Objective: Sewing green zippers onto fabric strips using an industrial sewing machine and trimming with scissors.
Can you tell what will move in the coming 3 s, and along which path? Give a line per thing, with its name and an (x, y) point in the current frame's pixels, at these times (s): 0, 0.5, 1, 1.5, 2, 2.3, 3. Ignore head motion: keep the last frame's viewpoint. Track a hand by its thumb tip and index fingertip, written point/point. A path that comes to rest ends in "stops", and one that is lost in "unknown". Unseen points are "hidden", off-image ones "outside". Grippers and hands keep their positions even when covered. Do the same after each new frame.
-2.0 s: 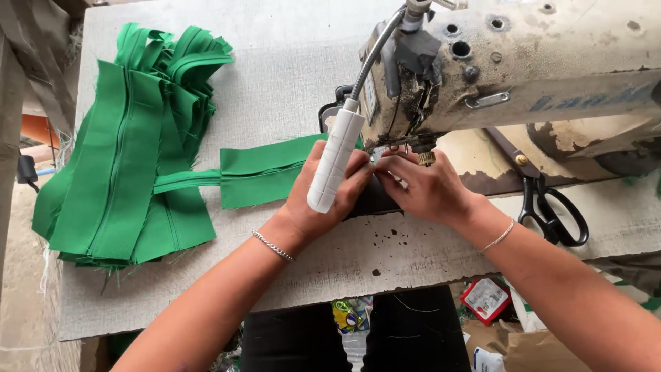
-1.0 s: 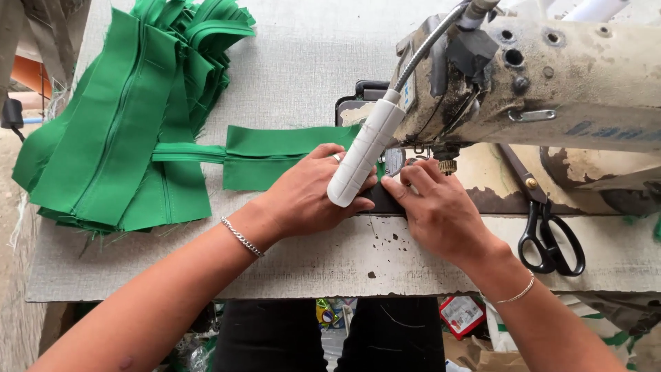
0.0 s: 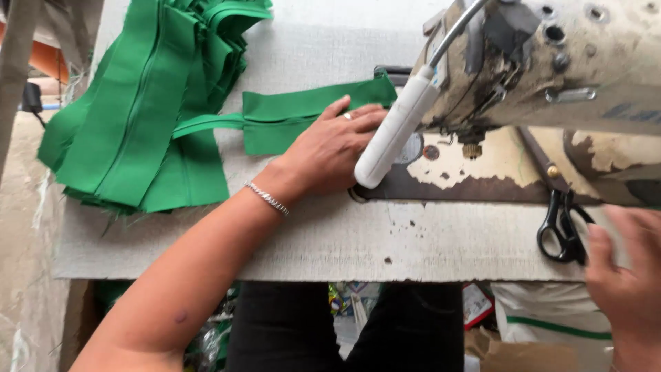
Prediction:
green fabric strip with zipper: (297, 120) (301, 278) (301, 285) (286, 275) (304, 286) (327, 279) (339, 284)
black-handled tailor's scissors: (558, 188) (501, 271) (369, 287) (382, 296) (356, 334) (370, 313) (382, 308)
left hand: (377, 158)/(393, 127) (339, 282)/(314, 225) (312, 273)/(304, 237) (276, 208)/(264, 201) (289, 208)/(277, 214) (294, 194)/(291, 207) (304, 197)/(310, 208)
right hand: (572, 221)/(575, 209) (504, 313)/(504, 270) (386, 333)/(378, 283) (397, 369)/(398, 300) outside/(365, 326) outside/(378, 316) outside/(395, 304)

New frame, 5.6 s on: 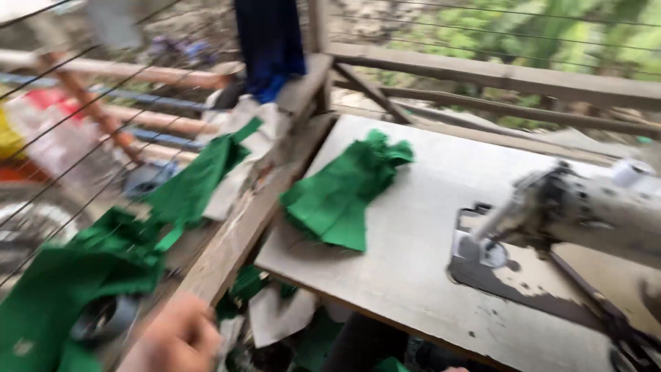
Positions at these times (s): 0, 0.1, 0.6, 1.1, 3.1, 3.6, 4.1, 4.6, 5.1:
green fabric strip with zipper: hidden hidden hidden outside hidden (515, 359) outside outside outside
small silver zipper slider: hidden hidden hidden outside hidden (517, 333) (511, 358) (525, 364) outside

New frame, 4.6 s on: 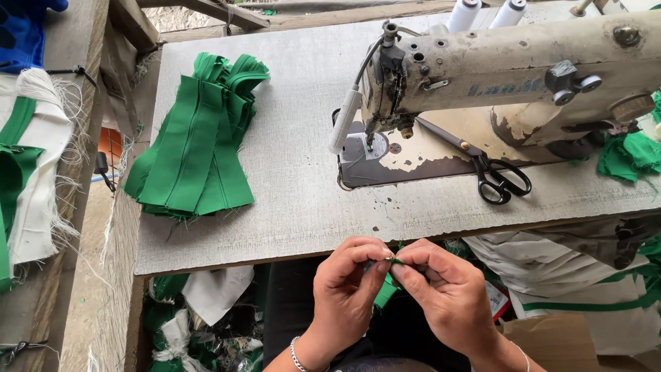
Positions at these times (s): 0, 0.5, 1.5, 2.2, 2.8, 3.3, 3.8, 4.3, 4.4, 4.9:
green fabric strip with zipper: (386, 289) (391, 301) (406, 303) (402, 302) (398, 303) (405, 296) (414, 297) (417, 283) (417, 283) (402, 288)
small silver zipper slider: (389, 258) (395, 269) (404, 261) (405, 261) (400, 266) (404, 264) (414, 275) hidden hidden hidden
left hand: (386, 262)/(389, 257) (391, 271)/(396, 270) (396, 261)/(397, 263) (402, 269)/(393, 264) (402, 274)/(400, 266) (406, 271)/(398, 266) (413, 274)/(412, 276) (410, 261)/(409, 261) (410, 261)/(411, 259) (402, 255)/(406, 254)
right hand: (399, 270)/(395, 271) (406, 276)/(399, 279) (411, 272)/(403, 275) (412, 268)/(408, 269) (419, 273)/(415, 274) (416, 268)/(413, 273) (422, 273)/(423, 279) (425, 267)/(417, 263) (424, 266)/(416, 262) (422, 257)/(415, 248)

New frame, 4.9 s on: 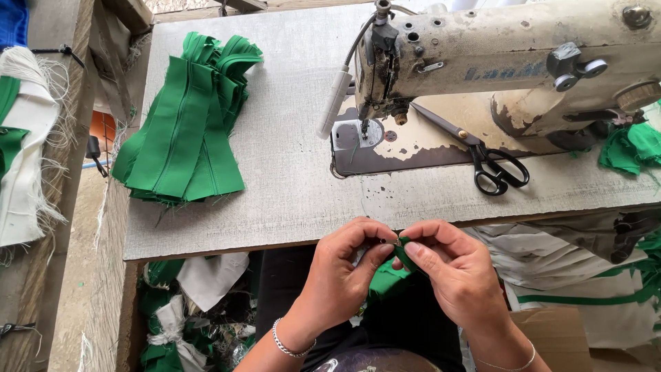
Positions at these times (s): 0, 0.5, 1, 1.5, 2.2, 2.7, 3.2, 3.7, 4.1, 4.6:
green fabric strip with zipper: (390, 278) (392, 274) (394, 272) (375, 272) (396, 271) (395, 275) (370, 269) (372, 272) (383, 279) (380, 277)
small silver zipper slider: hidden hidden hidden (384, 248) (395, 250) (405, 252) (401, 253) (397, 253) (396, 255) hidden
left hand: (390, 244)/(394, 243) (389, 247)/(394, 242) (387, 252)/(397, 247) (377, 258)/(373, 245) (388, 256)/(380, 247) (402, 267)/(395, 245) (389, 257)/(392, 259) (387, 258)/(389, 259) (390, 256)/(388, 261) (394, 259)/(394, 252)
right hand: (412, 248)/(406, 237) (410, 248)/(403, 236) (397, 259)/(394, 236) (383, 256)/(382, 244) (400, 257)/(401, 249) (411, 260)/(412, 256) (410, 258)/(409, 256) (407, 259)/(404, 256) (407, 259)/(402, 256) (405, 255)/(400, 251)

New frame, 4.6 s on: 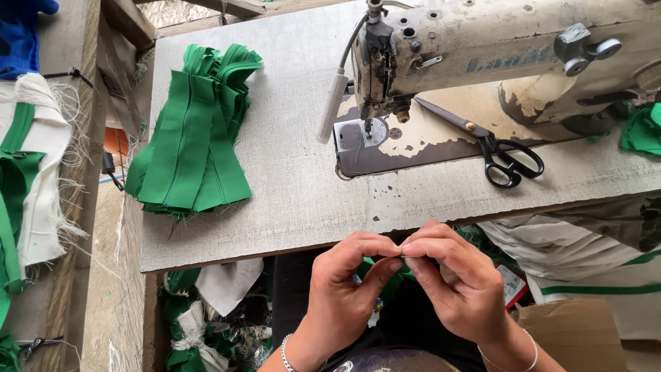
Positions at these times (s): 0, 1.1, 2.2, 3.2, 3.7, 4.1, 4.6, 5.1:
green fabric strip with zipper: (384, 281) (393, 269) (391, 285) (392, 292) (391, 280) (388, 293) (378, 278) (387, 294)
small silver zipper slider: hidden (387, 250) (399, 265) (394, 275) (399, 273) (384, 268) (386, 263) (380, 263)
left hand: (399, 262)/(397, 256) (389, 260)/(384, 257) (389, 263)/(392, 265) (382, 268)/(390, 266) (376, 267)/(389, 269) (373, 260)/(377, 261) (376, 262)/(378, 262) (371, 279)/(383, 278)
right hand: (409, 257)/(404, 254) (403, 264)/(402, 260) (410, 257)/(406, 262) (406, 266)/(403, 273) (405, 262)/(405, 271) (397, 263)/(390, 260) (395, 257)/(397, 265) (399, 275)/(401, 283)

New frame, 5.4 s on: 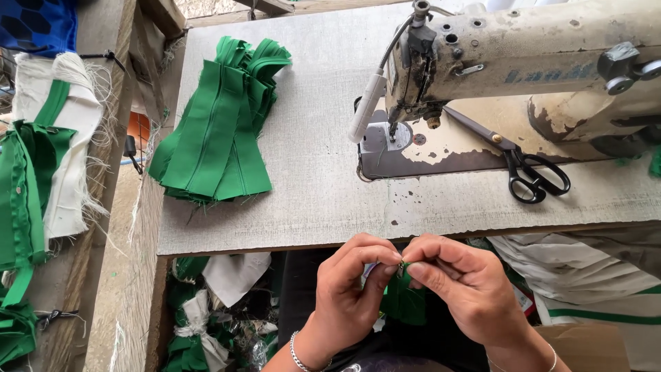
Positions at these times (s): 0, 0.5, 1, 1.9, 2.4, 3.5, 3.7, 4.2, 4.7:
green fabric strip with zipper: (404, 297) (401, 285) (401, 289) (329, 276) (289, 174) (314, 174) (318, 168) (320, 158) (319, 156)
small silver zipper slider: (403, 266) (407, 266) (400, 262) hidden hidden (364, 244) (378, 224) hidden hidden
left hand: (393, 262)/(397, 262) (398, 265)/(401, 265) (391, 262)/(397, 255) (299, 228)/(286, 203) (295, 250)/(285, 246) (362, 254)/(361, 246) (377, 231)/(373, 238) (411, 141)/(407, 149) (413, 126)/(410, 134)
right hand: (413, 268)/(405, 271) (416, 265)/(413, 271) (408, 260)/(404, 262) (350, 259)/(343, 250) (293, 166)/(259, 159) (366, 253)/(362, 252) (380, 232)/(384, 239) (416, 138)/(412, 150) (414, 124)/(415, 137)

